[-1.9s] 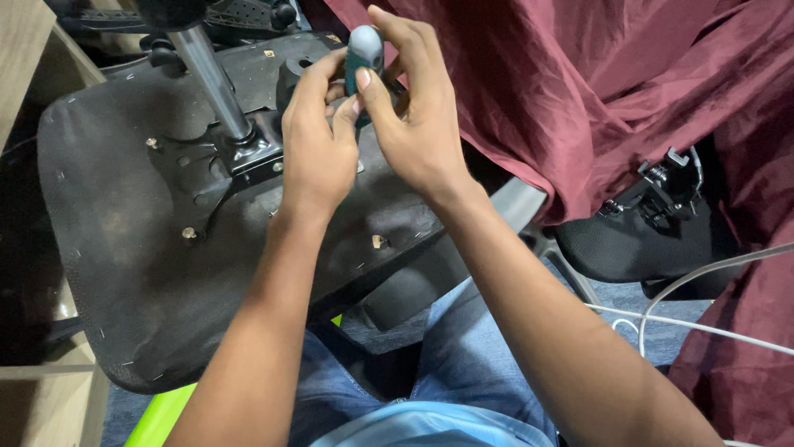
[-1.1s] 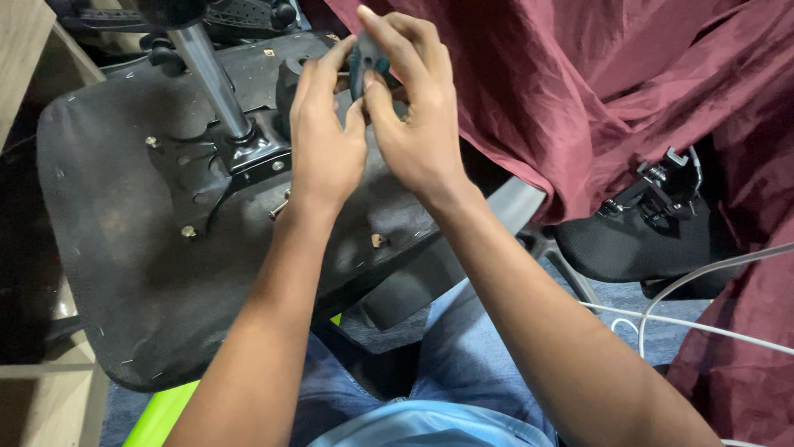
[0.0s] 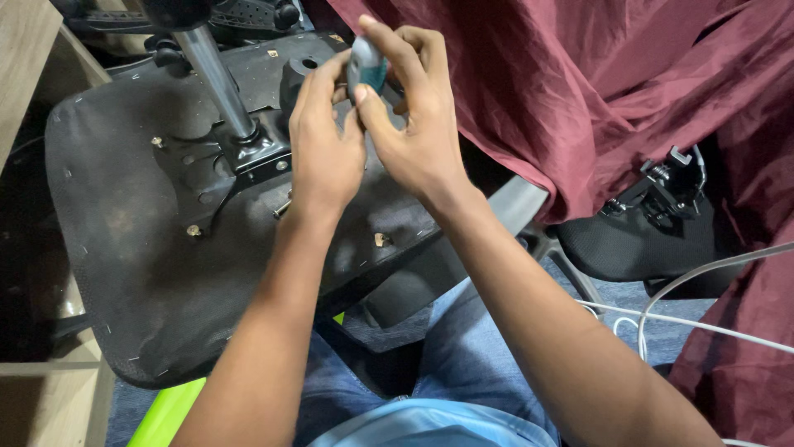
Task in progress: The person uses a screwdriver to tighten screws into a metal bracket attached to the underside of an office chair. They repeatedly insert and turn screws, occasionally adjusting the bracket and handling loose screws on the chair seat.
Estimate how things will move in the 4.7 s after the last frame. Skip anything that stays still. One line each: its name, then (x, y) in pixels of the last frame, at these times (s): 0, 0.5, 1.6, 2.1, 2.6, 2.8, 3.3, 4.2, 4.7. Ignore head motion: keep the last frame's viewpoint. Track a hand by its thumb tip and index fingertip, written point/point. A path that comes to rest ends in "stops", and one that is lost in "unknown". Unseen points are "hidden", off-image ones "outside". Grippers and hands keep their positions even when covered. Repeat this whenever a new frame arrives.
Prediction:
teal and grey screwdriver: (366, 75) (388, 89) (362, 86) (365, 82) (367, 93) (365, 81) (363, 87) (357, 95) (359, 93)
left hand: (362, 96)/(351, 46) (380, 137)/(367, 99) (369, 96)/(351, 55) (368, 98)/(347, 45) (389, 114)/(359, 60) (372, 101)/(354, 52) (367, 107)/(347, 41) (374, 107)/(350, 48) (369, 104)/(347, 50)
right hand: (360, 95)/(371, 32) (365, 81)/(401, 56) (355, 101)/(352, 39) (360, 93)/(358, 43) (354, 96)/(357, 35) (372, 100)/(362, 30) (355, 96)/(351, 31) (365, 86)/(354, 38) (361, 95)/(359, 43)

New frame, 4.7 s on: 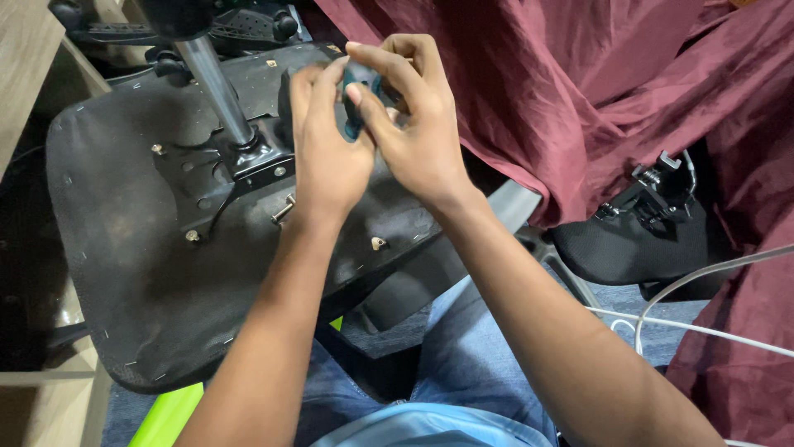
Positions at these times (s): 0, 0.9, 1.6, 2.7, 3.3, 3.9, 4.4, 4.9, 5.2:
teal and grey screwdriver: (356, 97) (352, 88) (351, 93) (359, 87) (482, 81) (437, 131) (429, 133) (436, 91) (388, 81)
left hand: (367, 108)/(344, 55) (359, 104)/(338, 57) (366, 98)/(340, 48) (360, 110)/(345, 58) (361, 131)/(363, 107) (364, 161)/(357, 152) (353, 178)/(365, 158) (354, 174)/(358, 157) (356, 172)/(355, 156)
right hand: (358, 99)/(356, 48) (354, 102)/(348, 52) (363, 95)/(352, 40) (360, 103)/(357, 46) (479, 68)/(522, 18) (418, 118)/(423, 104) (411, 123)/(412, 108) (441, 43)/(454, 36) (388, 34)/(414, 18)

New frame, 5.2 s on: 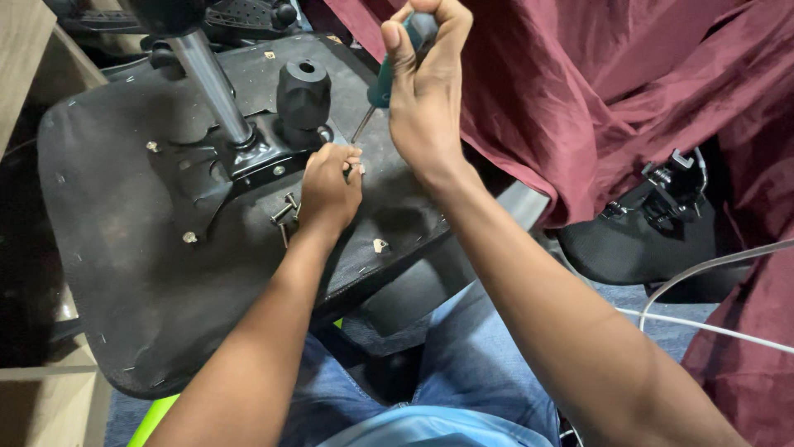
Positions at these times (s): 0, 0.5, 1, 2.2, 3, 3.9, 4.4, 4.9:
teal and grey screwdriver: (388, 77) (396, 101) (384, 102) (362, 106) (334, 100) (352, 99) (355, 108) (346, 92)
left hand: (357, 169)/(356, 154) (354, 169)/(354, 159) (348, 162)/(354, 155) (340, 178)/(347, 160) stops
right hand: (387, 28)/(415, 11) (400, 43)/(427, 20) (374, 62)/(398, 27) (356, 70)/(363, 33) (342, 103)/(323, 55) (359, 77)/(353, 28) (355, 82)/(360, 45) (352, 67)/(347, 16)

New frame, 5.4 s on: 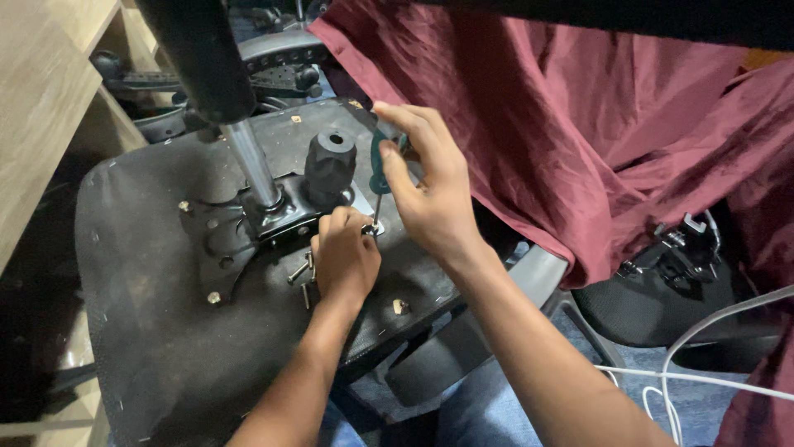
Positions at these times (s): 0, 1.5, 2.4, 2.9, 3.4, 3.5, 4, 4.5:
teal and grey screwdriver: (381, 166) (381, 178) (381, 174) (383, 173) (382, 184) (385, 174) (392, 178) (391, 177)
right hand: (384, 150)/(376, 107) (380, 157)/(379, 122) (372, 165)/(377, 129) (394, 154)/(386, 114) (377, 158)/(387, 124) (393, 159)/(390, 120) (389, 154)/(390, 126) (387, 151)/(388, 92)

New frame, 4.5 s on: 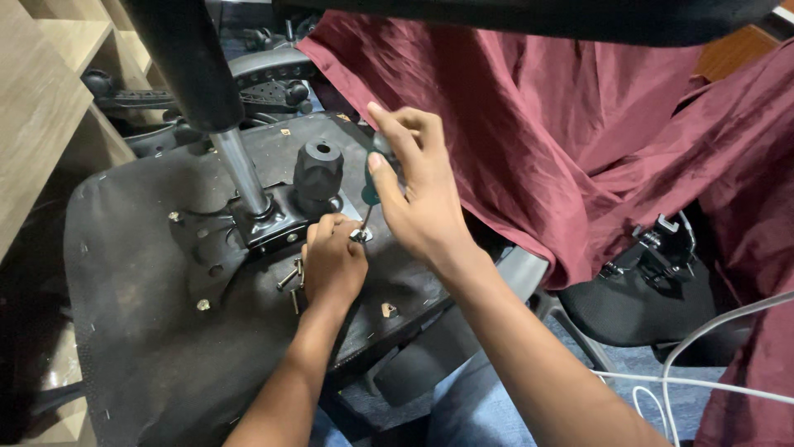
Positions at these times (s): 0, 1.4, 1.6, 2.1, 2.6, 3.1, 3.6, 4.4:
teal and grey screwdriver: (373, 181) (374, 162) (377, 161) (369, 174) (375, 166) (374, 169) (359, 181) (365, 174)
left hand: (352, 245)/(359, 226) (354, 246)/(361, 230) (356, 246)/(358, 228) (353, 245)/(356, 230) (354, 245)/(358, 232) (341, 244)/(349, 228) (361, 199)/(337, 156) (384, 177)/(359, 151)
right hand: (369, 156)/(367, 99) (372, 176)/(382, 116) (369, 174)/(386, 111) (359, 186)/(373, 128) (372, 175)/(382, 111) (358, 177)/(373, 126) (352, 167)/(358, 130) (359, 175)/(362, 133)

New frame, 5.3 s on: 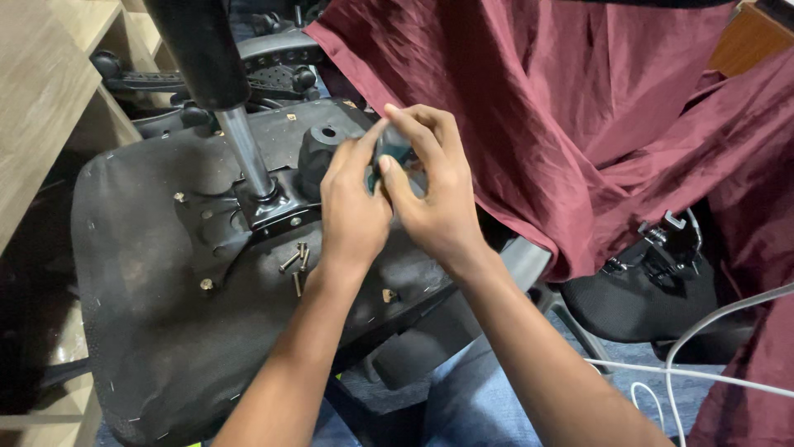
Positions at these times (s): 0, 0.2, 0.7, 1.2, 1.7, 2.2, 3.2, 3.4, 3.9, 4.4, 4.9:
teal and grey screwdriver: (386, 156) (386, 168) (384, 170) (392, 170) (397, 165) (390, 160) (401, 173) (392, 167) (383, 166) (394, 163) (393, 173)
left hand: (384, 168)/(381, 123) (389, 195)/(380, 134) (391, 192)/(378, 141) (398, 190)/(389, 140) (396, 183)/(392, 143) (395, 172)/(388, 135) (403, 182)/(400, 142) (396, 172)/(388, 142) (396, 174)/(377, 136) (397, 179)/(387, 133) (395, 190)/(375, 140)
right hand: (382, 165)/(389, 109) (379, 168)/(396, 122) (376, 166)/(385, 120) (380, 163)/(398, 121) (387, 165)/(397, 128) (395, 174)/(398, 124) (390, 174)/(404, 132) (397, 169)/(397, 135) (399, 176)/(388, 136) (393, 177)/(397, 138) (380, 178)/(390, 131)

